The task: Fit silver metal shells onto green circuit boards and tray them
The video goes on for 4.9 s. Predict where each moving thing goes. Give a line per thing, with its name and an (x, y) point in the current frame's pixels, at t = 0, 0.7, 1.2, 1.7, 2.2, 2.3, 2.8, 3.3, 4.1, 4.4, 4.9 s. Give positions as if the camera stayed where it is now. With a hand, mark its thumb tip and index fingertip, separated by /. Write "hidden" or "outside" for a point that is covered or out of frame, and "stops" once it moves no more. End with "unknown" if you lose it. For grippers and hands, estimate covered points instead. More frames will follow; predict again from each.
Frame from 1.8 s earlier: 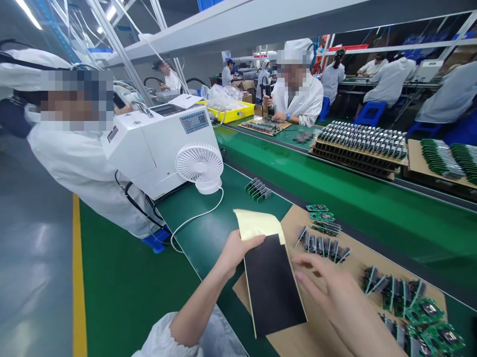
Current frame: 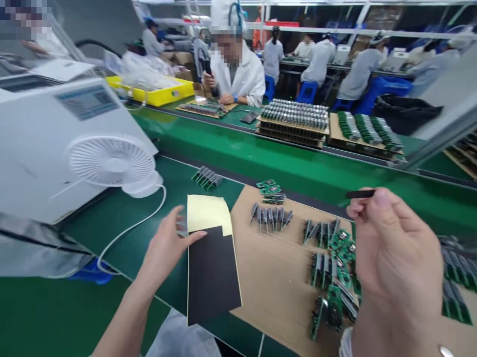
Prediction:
black adhesive strip: (361, 194) (354, 205) (273, 224) (259, 229) (258, 228) (258, 228) (257, 229) (251, 222) (259, 224) (261, 221) (264, 216)
green circuit board with silver display: (315, 269) (277, 252) (230, 230) (215, 237) (222, 236) (222, 235) (220, 236) (214, 229) (227, 231) (227, 230) (237, 218)
right hand: (369, 194)/(367, 199) (366, 204)/(362, 207) (282, 223)/(284, 232) (266, 229)/(271, 236) (263, 225)/(267, 233) (263, 226)/(268, 233) (262, 226)/(268, 233) (260, 224)/(275, 219) (257, 232)/(263, 244) (258, 234)/(261, 243) (271, 226)/(268, 238)

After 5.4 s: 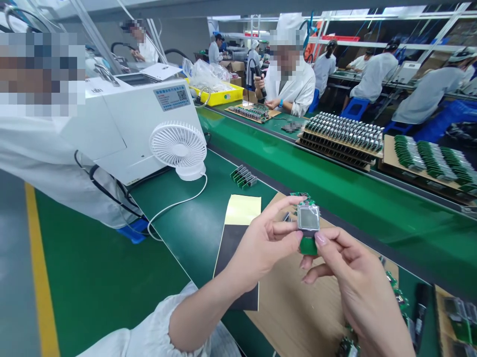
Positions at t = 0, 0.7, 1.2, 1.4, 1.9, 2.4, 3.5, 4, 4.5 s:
left hand: (311, 233)/(307, 200) (307, 237)/(312, 200) (307, 234)/(321, 211) (302, 233)/(320, 209) (312, 234)/(309, 200) (313, 241)/(315, 207) (312, 240)/(309, 202) (310, 236)/(308, 200) unknown
right hand: (313, 234)/(307, 244) (318, 237)/(312, 250) (318, 238)/(314, 250) (318, 238)/(315, 249) (316, 234)/(314, 246) (315, 240)/(316, 251) (304, 237)/(309, 244) (308, 236)/(307, 244) (307, 231)/(308, 242)

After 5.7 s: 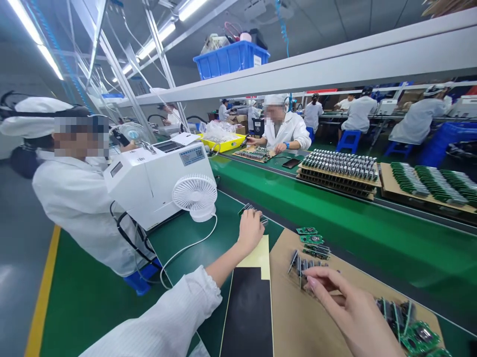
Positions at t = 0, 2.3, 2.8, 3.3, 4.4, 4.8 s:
yellow backing sheet with black adhesive strips: (250, 302) (250, 302) (260, 307) (271, 313) (267, 338) outside
bunch of green circuit boards: (253, 213) (341, 211) stops

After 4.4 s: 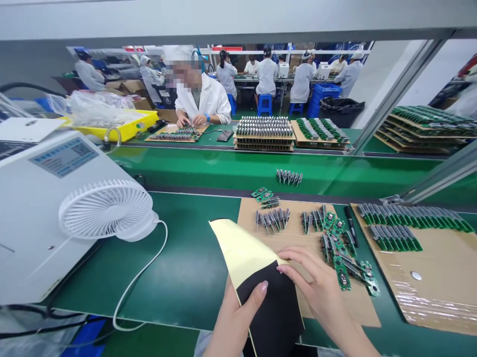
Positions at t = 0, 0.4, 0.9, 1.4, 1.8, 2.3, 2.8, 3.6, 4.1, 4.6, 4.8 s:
yellow backing sheet with black adhesive strips: (262, 290) (269, 303) (269, 296) (265, 290) (240, 278) (219, 263) stops
black adhesive strip: hidden hidden hidden hidden (301, 245) (362, 240) (355, 248) (329, 251) (311, 251) stops
green circuit board with silver display: (306, 221) (306, 221) (306, 221) (306, 221) (306, 221) (306, 221) (302, 221) (309, 246) stops
left hand: (265, 276)/(250, 255) (266, 272)/(259, 257) (266, 269)/(258, 254) (270, 270)/(268, 251) (237, 249)/(232, 241) (287, 237)/(287, 239) (309, 217)/(302, 212) (319, 245)/(301, 217) (328, 260)/(298, 218) (322, 253)/(300, 219) (322, 252)/(299, 218)
right hand: (282, 266)/(278, 259) (280, 268)/(276, 264) (285, 265)/(282, 271) (281, 265)/(283, 267) (308, 244)/(311, 250) (369, 240)/(365, 247) (370, 250)/(361, 255) (336, 251)/(335, 257) (319, 249)/(322, 257) stops

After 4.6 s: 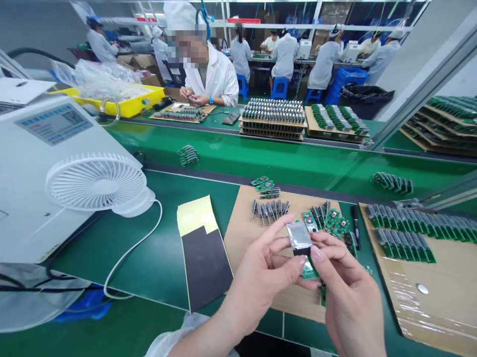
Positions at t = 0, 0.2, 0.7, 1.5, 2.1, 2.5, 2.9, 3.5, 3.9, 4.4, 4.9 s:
black adhesive strip: (302, 252) (302, 251) (303, 248) (299, 239) (310, 242) (319, 241) (316, 240) (320, 244) (318, 255) (320, 264) (319, 259)
green circuit board with silver display: (302, 248) (302, 248) (302, 246) (295, 236) (308, 242) (317, 240) (314, 238) (317, 241) (318, 252) (319, 261) (318, 256)
left hand: (315, 258)/(296, 215) (315, 257)/(295, 214) (313, 249)/(297, 214) (306, 235)/(288, 215) (308, 237)/(311, 218) (305, 242)/(319, 220) (319, 244)/(316, 211) (321, 245)/(322, 215) (322, 257)/(328, 227) (325, 267)/(333, 237) (325, 262)/(325, 232)
right hand: (313, 251)/(314, 260) (313, 250)/(314, 259) (313, 250)/(313, 258) (310, 250)/(304, 262) (317, 253)/(314, 266) (329, 248)/(327, 261) (325, 253)/(322, 261) (326, 255)/(324, 270) (320, 253)/(323, 277) (322, 263)/(325, 286) (324, 255)/(327, 277)

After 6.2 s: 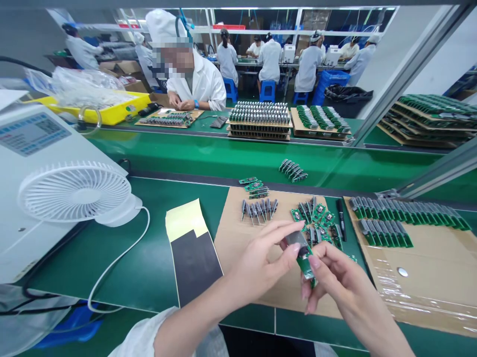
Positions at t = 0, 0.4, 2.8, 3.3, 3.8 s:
green circuit board with silver display: (301, 252) (298, 249) (189, 185) (188, 189) (185, 193)
bunch of green circuit boards: (293, 171) (293, 171) hidden (270, 186) (271, 195)
left hand: (301, 248)/(308, 227) (302, 250)/(306, 227) (189, 188)/(190, 181) (193, 186)/(188, 181) (182, 212)/(169, 206)

